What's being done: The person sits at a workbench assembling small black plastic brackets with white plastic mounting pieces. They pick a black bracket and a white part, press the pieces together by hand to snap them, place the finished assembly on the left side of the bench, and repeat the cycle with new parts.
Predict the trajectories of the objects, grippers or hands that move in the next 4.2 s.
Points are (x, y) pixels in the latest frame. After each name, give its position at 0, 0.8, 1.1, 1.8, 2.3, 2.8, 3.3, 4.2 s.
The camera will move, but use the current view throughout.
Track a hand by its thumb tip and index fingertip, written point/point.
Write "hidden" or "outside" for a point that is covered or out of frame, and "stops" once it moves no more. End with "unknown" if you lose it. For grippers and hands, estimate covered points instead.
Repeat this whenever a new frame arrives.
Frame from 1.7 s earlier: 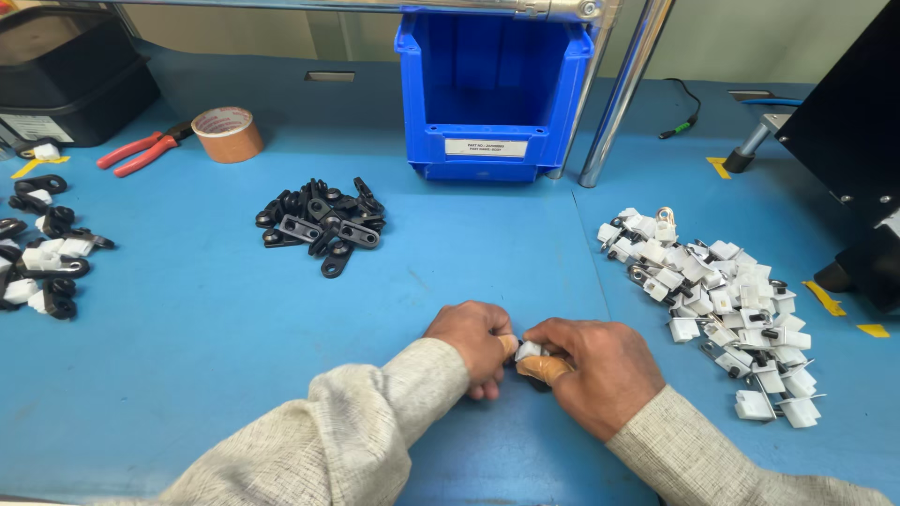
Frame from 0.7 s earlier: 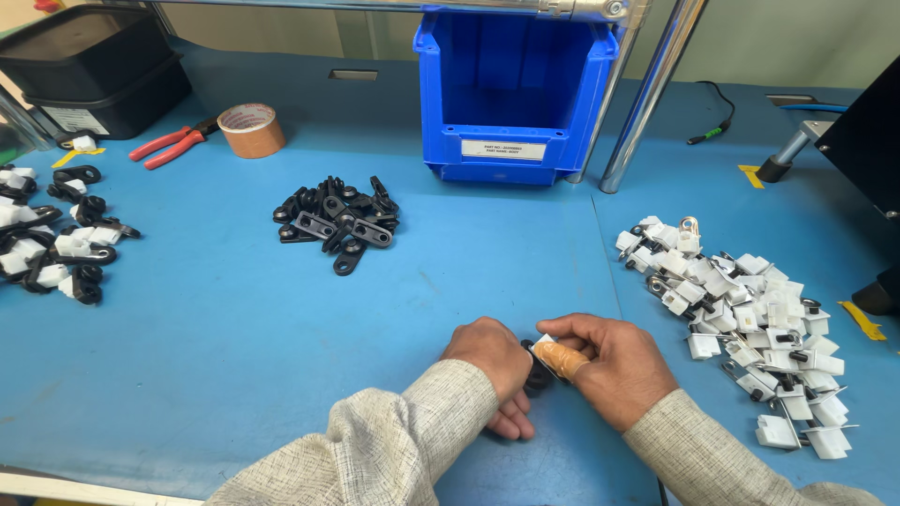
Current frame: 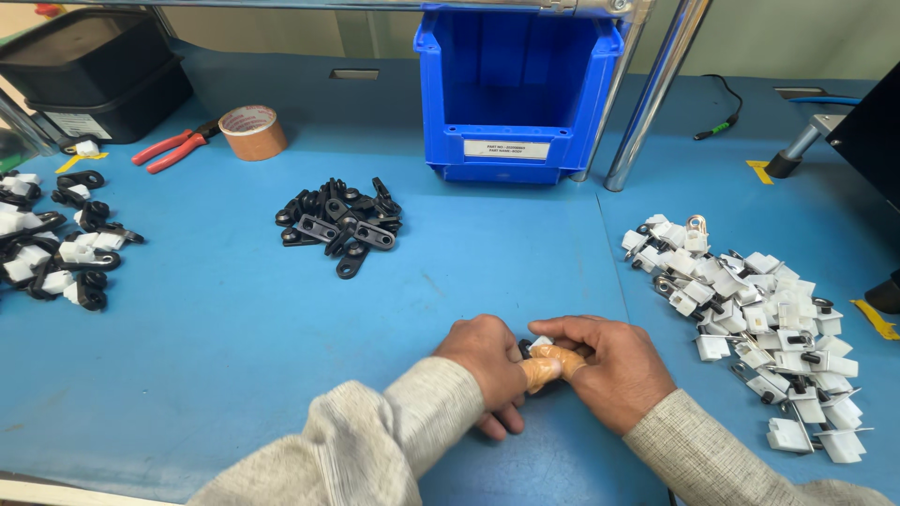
black plastic bracket: (526, 351) (533, 347) (530, 354) (521, 349) (516, 345) (513, 361) (512, 358) (518, 327)
white plastic mounting piece: (541, 346) (551, 333) (544, 333) (539, 336) (518, 346) (510, 359) (511, 356) (517, 331)
left hand: (552, 369)/(520, 389) (542, 352)/(520, 360) (534, 354)/(529, 327) (542, 378)/(529, 322) (530, 373)/(523, 327) (524, 382)/(516, 349) (524, 379)/(516, 346) (503, 332)/(513, 333)
right hand: (543, 353)/(533, 324) (556, 352)/(547, 306) (551, 352)/(545, 315) (539, 342)/(545, 332) (540, 355)/(534, 357) (533, 370)/(535, 365) (547, 384)/(533, 372) (550, 315)/(538, 324)

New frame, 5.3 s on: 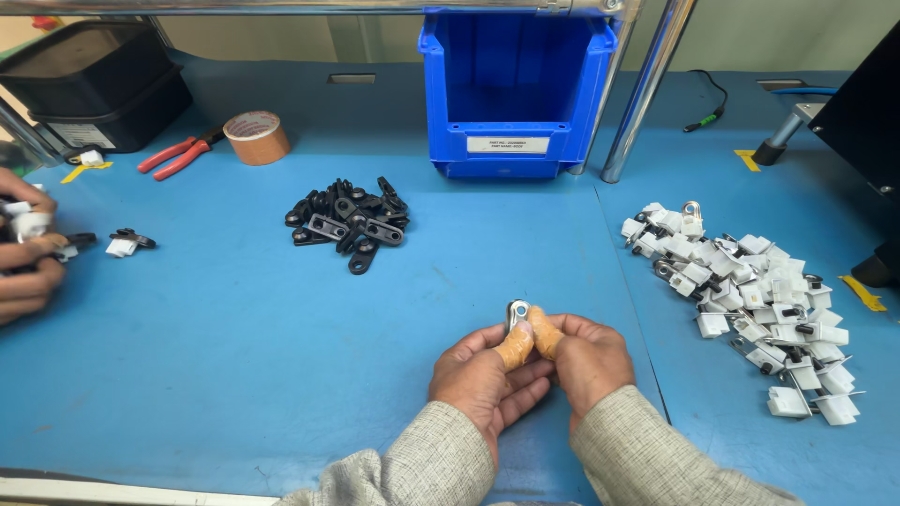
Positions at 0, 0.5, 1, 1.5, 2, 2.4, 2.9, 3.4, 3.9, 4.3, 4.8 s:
black plastic bracket: (516, 313) (519, 323) (521, 338) (528, 342) (520, 345) (521, 339) (534, 335) (529, 330) (529, 316) (528, 339) (408, 321)
white plastic mounting piece: (517, 316) (522, 323) (524, 338) (533, 345) (529, 350) (530, 340) (537, 335) (532, 333) (529, 319) (530, 330) (399, 310)
left hand: (519, 330)/(519, 331) (525, 333)/(526, 339) (533, 350)/(522, 348) (550, 357)/(523, 356) (545, 359)/(524, 355) (533, 346)/(530, 354) (546, 341)/(532, 344) (541, 342)/(527, 341) (526, 329)/(520, 329) (527, 352)/(516, 327) (393, 331)/(380, 304)
right hand: (543, 329)/(530, 327) (538, 315)/(533, 331) (552, 312)/(538, 328) (543, 313)/(541, 332) (537, 325)/(532, 329) (539, 320)/(539, 334) (575, 310)/(546, 315) (556, 323)/(543, 319) (569, 358)/(562, 308) (559, 325)/(545, 316) (629, 326)/(638, 293)

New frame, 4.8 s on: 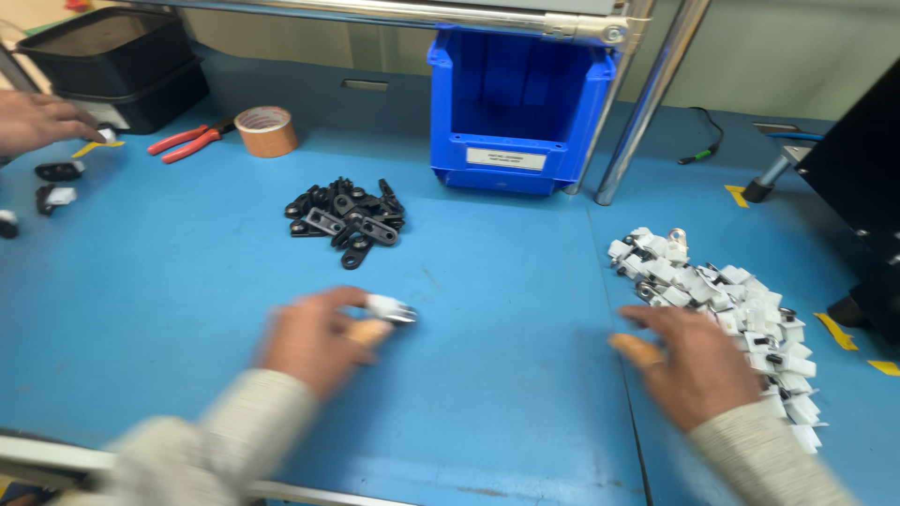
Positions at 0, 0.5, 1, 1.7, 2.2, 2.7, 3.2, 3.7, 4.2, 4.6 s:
black plastic bracket: (392, 318) (268, 293) (135, 267) (135, 267) (135, 267) (135, 267) (135, 267) (135, 267) (135, 267) hidden
white plastic mounting piece: (384, 306) (248, 281) (126, 259) (126, 259) (126, 259) (126, 259) (126, 259) (126, 259) hidden hidden
black plastic bracket: hidden hidden hidden (427, 272) (435, 321) (440, 326) (537, 373) (524, 359) stops
white plastic mounting piece: (681, 340) (673, 331) (587, 347) (585, 366) (590, 363) (600, 369) (567, 347) (544, 350) (537, 349) (529, 356)
left hand: (378, 331)/(369, 303) (174, 260)/(162, 228) (360, 256)/(367, 226) (417, 263)/(423, 258) (430, 326)/(437, 309) (435, 327)/(441, 309) (530, 356)/(513, 351) (514, 369)/(505, 367) (511, 365)/(507, 370) (505, 347)/(514, 360)
right hand: (611, 346)/(622, 314) (660, 348)/(666, 317) (593, 370)/(592, 328) (613, 408)/(608, 347) (597, 386)/(608, 350) (606, 395)/(617, 349) (565, 370)/(581, 343) (555, 382)/(562, 341) (547, 377)/(550, 343) (554, 384)/(542, 347)

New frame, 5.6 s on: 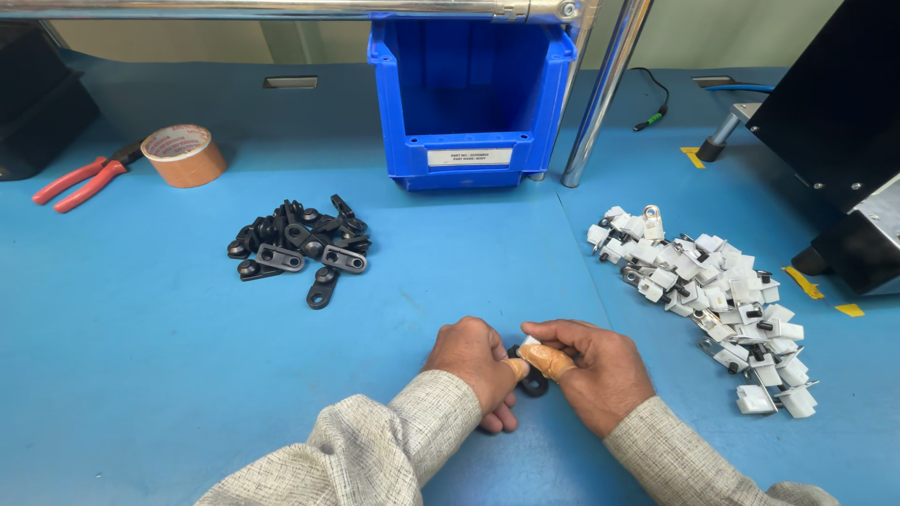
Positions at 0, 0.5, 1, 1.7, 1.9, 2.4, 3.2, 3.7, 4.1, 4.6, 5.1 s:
black plastic bracket: (527, 374) (524, 375) (524, 369) (511, 362) (521, 379) (517, 384) (505, 359) (513, 373) (515, 374) (511, 359) (508, 356)
white plastic mounting piece: (529, 344) (528, 344) (530, 348) (523, 346) (522, 347) (518, 352) (516, 358) (512, 368) (513, 368) (509, 359) (511, 357)
left hand: (522, 363)/(506, 378) (516, 360)/(506, 372) (533, 382)/(519, 357) (536, 374)/(499, 382) (512, 367)/(502, 383) (511, 370)/(494, 381) (529, 384)/(509, 346) (523, 393)/(515, 349) (524, 394)/(510, 353) (517, 389)/(517, 350) (517, 378)/(509, 350)
right hand: (535, 356)/(526, 331) (544, 362)/(526, 329) (532, 352)/(534, 337) (531, 358)/(523, 335) (527, 356)/(523, 337) (525, 362)/(516, 332) (533, 352)/(524, 341) (533, 364)/(530, 367) (551, 383)/(529, 361) (540, 393)/(528, 375) (544, 384)/(535, 370)

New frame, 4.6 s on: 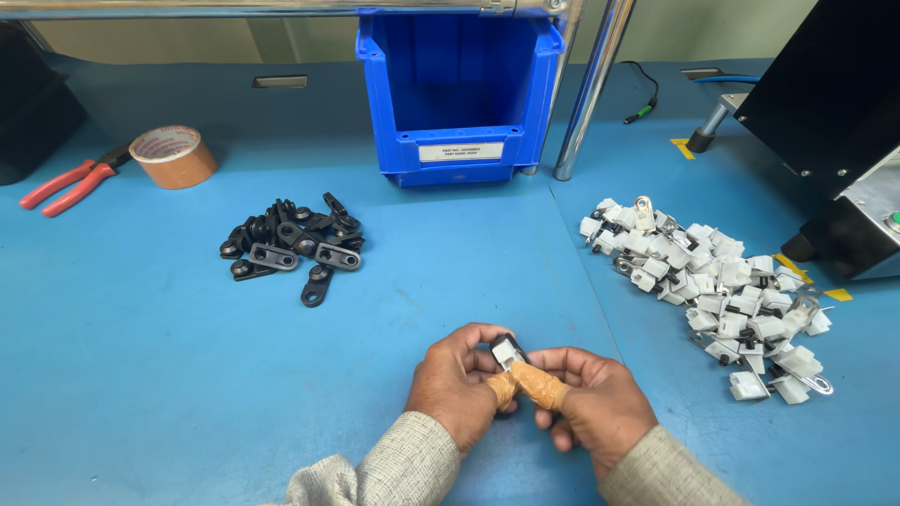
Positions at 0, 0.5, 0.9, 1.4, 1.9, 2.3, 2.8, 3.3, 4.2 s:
black plastic bracket: (508, 353) (505, 350) (506, 359) (513, 356) (522, 357) (517, 339) (519, 340) (522, 332) (518, 330)
white plastic mounting piece: (506, 353) (507, 352) (514, 355) (511, 359) (520, 359) (518, 339) (520, 336) stops
left hand: (515, 382)/(514, 343) (515, 372)/(506, 344) (525, 375)/(509, 353) (519, 362)/(513, 344) (528, 371)/(516, 357) (515, 342)/(515, 346) (516, 341)/(519, 347) (520, 335)/(520, 346) (519, 328)/(519, 346)
right hand: (537, 386)/(525, 369) (541, 377)/(532, 363) (542, 360)/(526, 361) (540, 338)/(535, 348) (552, 337)/(539, 343) (555, 325)/(543, 349) (542, 329)/(539, 343) (558, 343)/(539, 333) (560, 365)/(547, 335)

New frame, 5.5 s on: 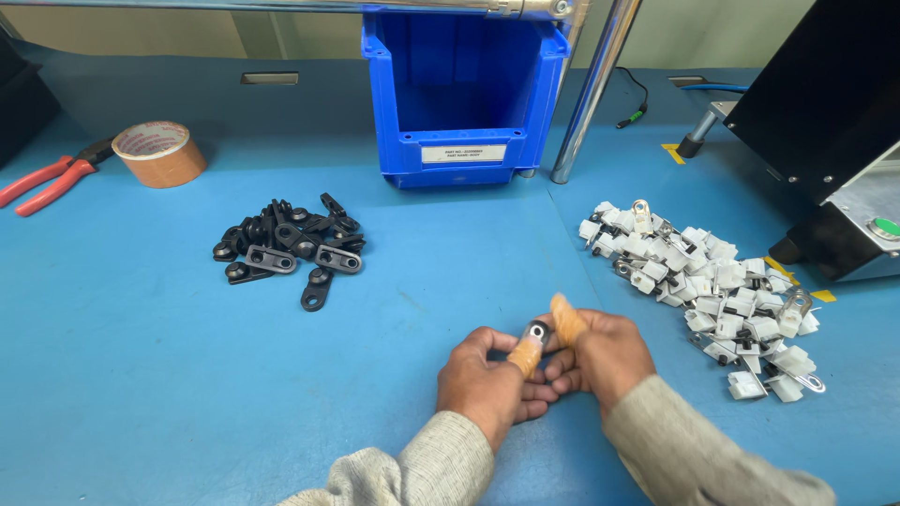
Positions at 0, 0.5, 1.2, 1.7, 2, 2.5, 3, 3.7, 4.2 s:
black plastic bracket: (536, 336) (535, 343) (526, 345) (480, 355) (181, 297) (29, 351) stops
white plastic mounting piece: (536, 335) (533, 340) (525, 338) (473, 338) (169, 280) (14, 369) stops
black plastic bracket: hidden hidden hidden hidden hidden hidden (339, 265) (459, 335) (480, 360)
white plastic mounting piece: (745, 385) (745, 385) (745, 385) (745, 385) (745, 385) (600, 357) (524, 354) (558, 346) (502, 346)
left hand: (532, 337)/(523, 350) (527, 335)/(527, 349) (526, 352)/(519, 337) (479, 352)/(474, 335) (189, 291)/(171, 284) (235, 264)/(227, 238) (341, 264)/(333, 241) (452, 331)/(451, 320) (473, 352)/(461, 341)
right hand: (557, 323)/(537, 321) (564, 366)/(557, 315) (540, 365)/(537, 337) (556, 377)/(560, 334) (711, 383)/(747, 353) (594, 379)/(606, 336) (517, 366)/(532, 330) (568, 352)/(526, 325) (506, 361)/(500, 306)

